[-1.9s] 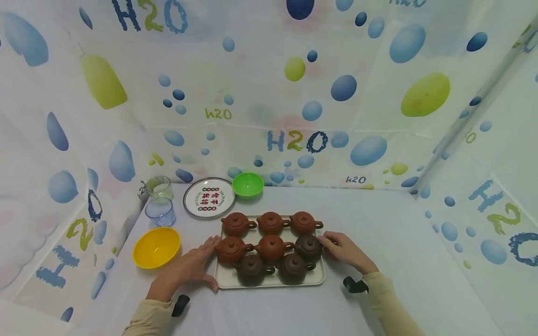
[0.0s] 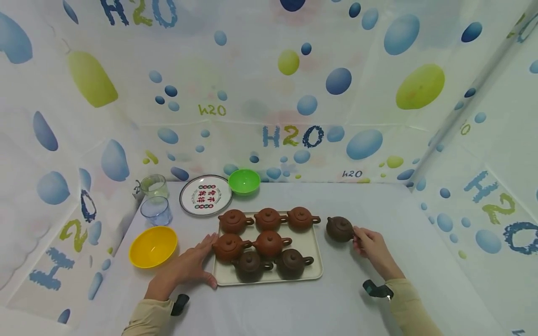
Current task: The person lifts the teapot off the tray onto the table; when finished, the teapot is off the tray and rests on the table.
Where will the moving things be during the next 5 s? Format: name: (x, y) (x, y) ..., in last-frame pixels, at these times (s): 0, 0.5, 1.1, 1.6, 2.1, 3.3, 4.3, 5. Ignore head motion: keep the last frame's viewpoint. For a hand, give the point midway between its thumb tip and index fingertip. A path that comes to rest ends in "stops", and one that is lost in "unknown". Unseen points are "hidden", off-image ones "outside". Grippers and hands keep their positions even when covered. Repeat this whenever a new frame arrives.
dark brown clay teapot: (340, 229) (344, 213) (338, 196) (335, 190) stops
right hand: (346, 233) (347, 221) (337, 203) (333, 195) (328, 194) (339, 204) (308, 219) (307, 224)

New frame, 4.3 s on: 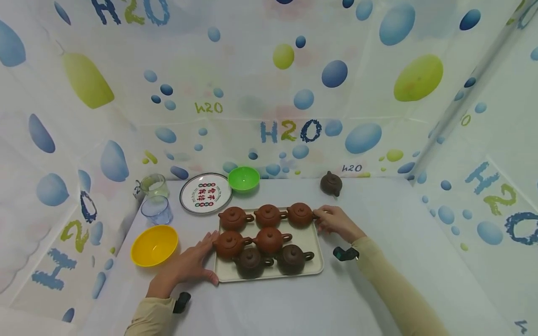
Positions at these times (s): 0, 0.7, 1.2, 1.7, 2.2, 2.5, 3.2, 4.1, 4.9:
reddish brown clay teapot: (300, 215) (301, 215) (311, 213) (324, 211) (339, 212) (348, 212) (359, 203) (355, 186) (352, 184)
right hand: (308, 215) (307, 220) (318, 219) (330, 218) (344, 218) (352, 219) (360, 210) (355, 191) (350, 189)

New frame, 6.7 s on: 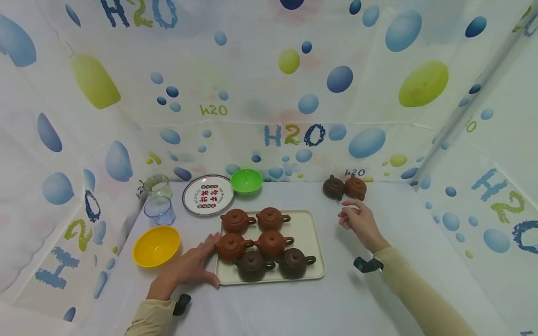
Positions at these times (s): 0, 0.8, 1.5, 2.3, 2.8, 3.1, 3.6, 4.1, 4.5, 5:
dark brown clay teapot: (293, 262) (293, 262) (292, 263) (297, 259) (307, 251) (317, 244) (334, 234) (357, 221) (367, 217) (379, 206)
right hand: (337, 205) (307, 243) (302, 263) (307, 262) (317, 256) (327, 251) (340, 241) (360, 230) (370, 227) (379, 214)

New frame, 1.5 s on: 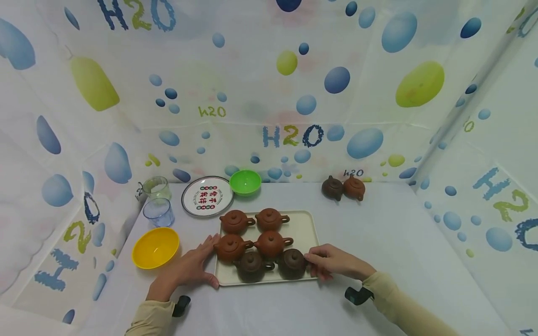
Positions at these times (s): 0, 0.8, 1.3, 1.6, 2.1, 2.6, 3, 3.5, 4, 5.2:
dark brown clay teapot: (292, 263) (296, 260) (306, 252) (316, 244) (333, 234) (356, 221) (366, 217) (377, 206) (380, 193) (375, 187)
right hand: (301, 264) (306, 263) (317, 256) (326, 251) (340, 241) (359, 230) (369, 227) (378, 214) (380, 199) (376, 194)

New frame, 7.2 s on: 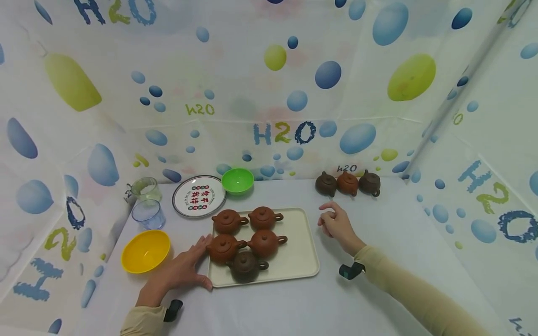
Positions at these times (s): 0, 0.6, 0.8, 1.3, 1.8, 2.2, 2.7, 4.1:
reddish brown clay teapot: (264, 244) (264, 244) (264, 243) (265, 243) (272, 241) (288, 237) (322, 233) (408, 205)
right hand: (315, 213) (278, 236) (274, 241) (275, 252) (282, 250) (298, 248) (329, 247) (408, 216)

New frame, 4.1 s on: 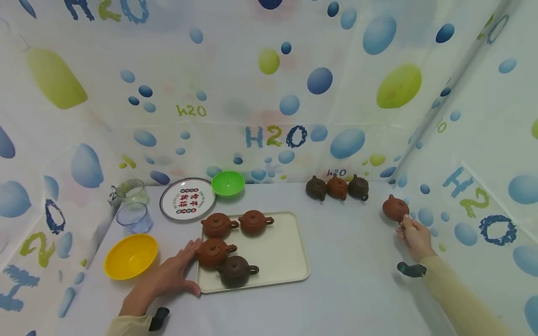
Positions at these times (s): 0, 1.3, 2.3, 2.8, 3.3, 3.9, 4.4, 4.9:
reddish brown clay teapot: (395, 209) (379, 188) stops
right hand: (395, 219) (379, 197) (388, 192) (365, 194) (339, 198) (307, 207) (279, 212) (261, 220)

